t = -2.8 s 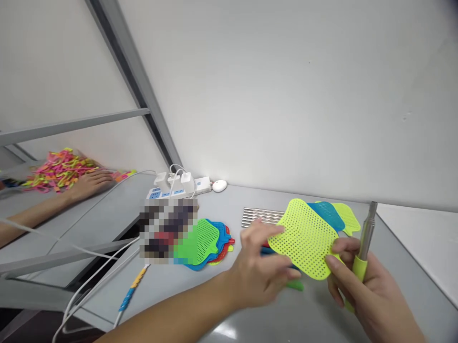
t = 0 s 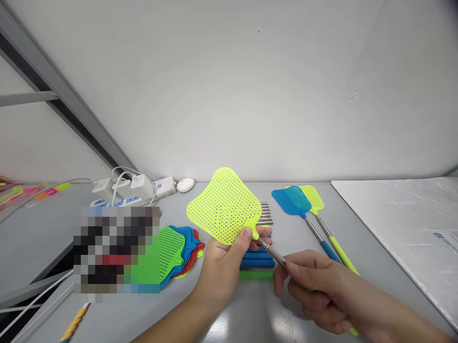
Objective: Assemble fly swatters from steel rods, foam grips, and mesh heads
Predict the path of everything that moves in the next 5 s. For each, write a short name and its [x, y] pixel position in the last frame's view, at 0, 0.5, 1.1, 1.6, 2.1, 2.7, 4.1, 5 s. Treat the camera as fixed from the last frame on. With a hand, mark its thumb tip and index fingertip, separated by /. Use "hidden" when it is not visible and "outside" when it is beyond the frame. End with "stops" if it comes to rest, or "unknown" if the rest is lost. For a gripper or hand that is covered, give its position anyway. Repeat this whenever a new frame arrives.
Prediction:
yellow mesh swatter head: [225, 206] [221, 211] [224, 224] [211, 221] [195, 218] [140, 215] [0, 207] outside
steel rod with yellow grip: [299, 276] [306, 264] [302, 270] [307, 263] [298, 258] [290, 244] [254, 226] [225, 222]
left hand: [249, 230]/[263, 231] [251, 231]/[260, 234] [268, 247]/[272, 245] [256, 238]/[259, 240] [252, 234]/[255, 237] [226, 221]/[239, 230] [194, 201]/[192, 234] [217, 211]/[207, 240]
right hand: [285, 262]/[281, 292] [284, 261]/[270, 251] [284, 263]/[288, 283] [288, 262]/[297, 274] [289, 259]/[282, 249] [296, 249]/[295, 253] [311, 233]/[317, 238] [306, 229]/[306, 231]

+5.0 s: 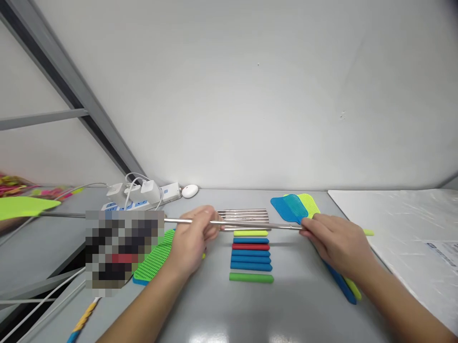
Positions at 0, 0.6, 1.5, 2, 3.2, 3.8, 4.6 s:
yellow mesh swatter head: [18, 207] outside [5, 234] outside [145, 199] [209, 228] [163, 215]
steel rod with yellow grip: [225, 224] [215, 215] [205, 232] [245, 221] [323, 211] [363, 262] [316, 212]
left hand: [219, 213]/[209, 239] [193, 200]/[199, 227] [219, 214]/[224, 242] [202, 211]/[217, 236] [163, 195]/[175, 205] [230, 230]/[244, 275] [179, 210]/[198, 241]
right hand: [300, 233]/[300, 235] [309, 224]/[314, 225] [311, 222]/[310, 217] [329, 213]/[327, 210] [328, 216]/[325, 211] [287, 250]/[287, 245] [335, 215]/[334, 210]

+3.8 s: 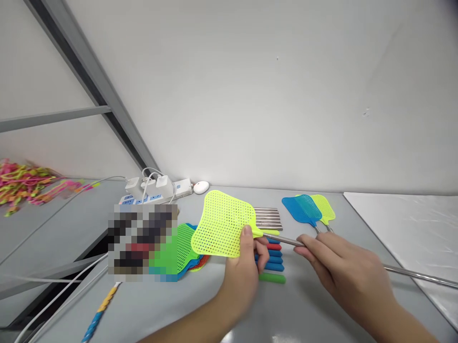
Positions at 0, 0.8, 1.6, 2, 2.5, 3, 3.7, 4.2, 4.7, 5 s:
yellow mesh swatter head: [224, 224] [184, 208] [183, 204] [211, 233] [220, 213] [315, 181] [291, 205] [295, 202] [324, 198] [318, 199]
steel rod with yellow grip: [390, 269] [333, 214] [301, 224] [302, 251] [292, 265] [360, 229] [328, 255] [330, 254] [340, 245] [339, 247]
blue fly swatter: [320, 232] [320, 232] [320, 232] [320, 232] [320, 232] [320, 232] [320, 232] [343, 250] [352, 251] [352, 251]
yellow fly swatter: [332, 232] [332, 232] [332, 232] [332, 232] [332, 232] [332, 232] [332, 232] [350, 247] [364, 248] [364, 249]
left hand: [245, 227]/[259, 272] [195, 205]/[214, 236] [195, 203]/[217, 222] [233, 232]/[256, 250] [249, 224]/[258, 246] [279, 267]/[278, 287] [277, 264]/[271, 284] [279, 269]/[275, 288] [279, 275]/[276, 295] [278, 276]/[278, 295]
right hand: [303, 250]/[303, 245] [355, 218]/[354, 213] [332, 237]/[331, 230] [304, 261]/[302, 259] [293, 269]/[300, 291] [353, 225]/[362, 238] [325, 248]/[335, 257] [318, 234]/[328, 236] [335, 227]/[342, 231] [334, 228]/[340, 234]

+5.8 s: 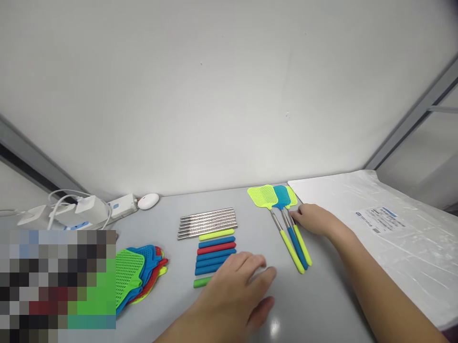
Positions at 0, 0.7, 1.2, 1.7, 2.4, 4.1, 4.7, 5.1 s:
steel rod with yellow grip: [283, 234] [284, 237] [286, 237] [267, 234] stops
steel telescopic rod: [207, 212] [207, 212] [207, 212] [207, 212] [208, 217] [288, 232] [268, 234] [269, 235]
green foam grip: [206, 281] [206, 281] [206, 281] [206, 281] [206, 298] [203, 292] [219, 284] [219, 286]
left hand: [268, 300]/[278, 277] [309, 271]/[295, 246] [309, 273]/[297, 242] [229, 291]/[222, 287] [223, 305]/[209, 296] [221, 282]/[231, 290] [239, 274]/[247, 276] [242, 278]/[248, 288]

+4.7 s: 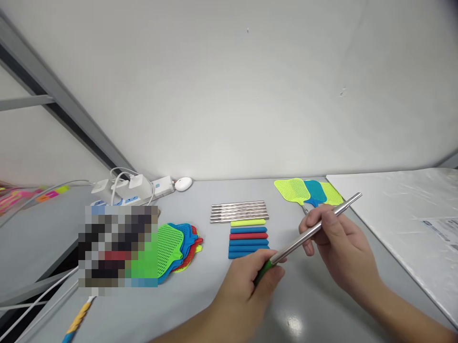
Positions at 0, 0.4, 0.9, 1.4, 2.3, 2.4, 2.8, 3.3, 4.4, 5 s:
steel telescopic rod: [315, 229] [317, 229] [306, 250] [304, 235] [279, 246] [278, 248] [275, 252] [282, 250] [289, 261] [302, 229]
green foam grip: [263, 272] [264, 274] [267, 283] [270, 267] [242, 258] [241, 260] [238, 263] [248, 259] [258, 265] [295, 198]
left hand: [280, 265]/[286, 268] [284, 269]/[288, 280] [288, 283]/[295, 275] [278, 269]/[283, 257] [225, 237]/[237, 251] [224, 239]/[236, 254] [230, 237]/[240, 252] [249, 245]/[260, 248] [256, 265]/[267, 241] [152, 307]/[160, 268]
right hand: [325, 212]/[311, 227] [317, 216]/[308, 231] [293, 255]/[289, 267] [303, 223]/[305, 221] [284, 241]/[286, 242] [281, 245]/[285, 246] [277, 247]/[281, 250] [288, 253]/[284, 254] [283, 269]/[295, 281] [303, 229]/[294, 238]

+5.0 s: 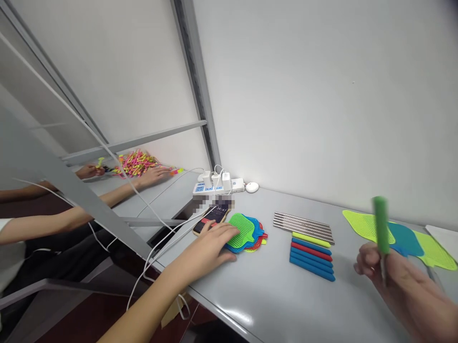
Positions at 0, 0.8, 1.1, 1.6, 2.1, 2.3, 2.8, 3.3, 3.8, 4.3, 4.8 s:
steel telescopic rod: [384, 257] [412, 253] [422, 249] [411, 249] [412, 254] [403, 253] [422, 269] [408, 271] [381, 246] [350, 254] [344, 261]
green foam grip: [381, 224] [457, 254] outside [452, 239] [453, 242] [439, 246] outside outside [422, 254] [370, 268] [362, 274]
green mesh swatter head: [240, 230] [319, 252] [327, 282] [328, 287] [327, 286] [315, 275] [304, 237] [303, 240] [291, 223] [281, 206] [277, 206]
left hand: [237, 258]/[244, 235] [307, 224]/[307, 222] [322, 244]/[318, 247] [322, 247]/[320, 249] [323, 247]/[320, 250] [315, 235]/[309, 233] [321, 238]/[324, 234] [319, 238]/[322, 233] [306, 222]/[306, 226] [285, 204]/[286, 198] [304, 223]/[312, 225]
right hand: [386, 257]/[371, 264] [401, 245]/[383, 248] [416, 241]/[396, 252] [402, 241]/[384, 252] [389, 250]/[378, 257] [381, 249]/[372, 256] [390, 246]/[376, 258] [374, 255]/[373, 267] [408, 244]/[391, 243] [360, 268]/[346, 257] [354, 272]/[343, 281]

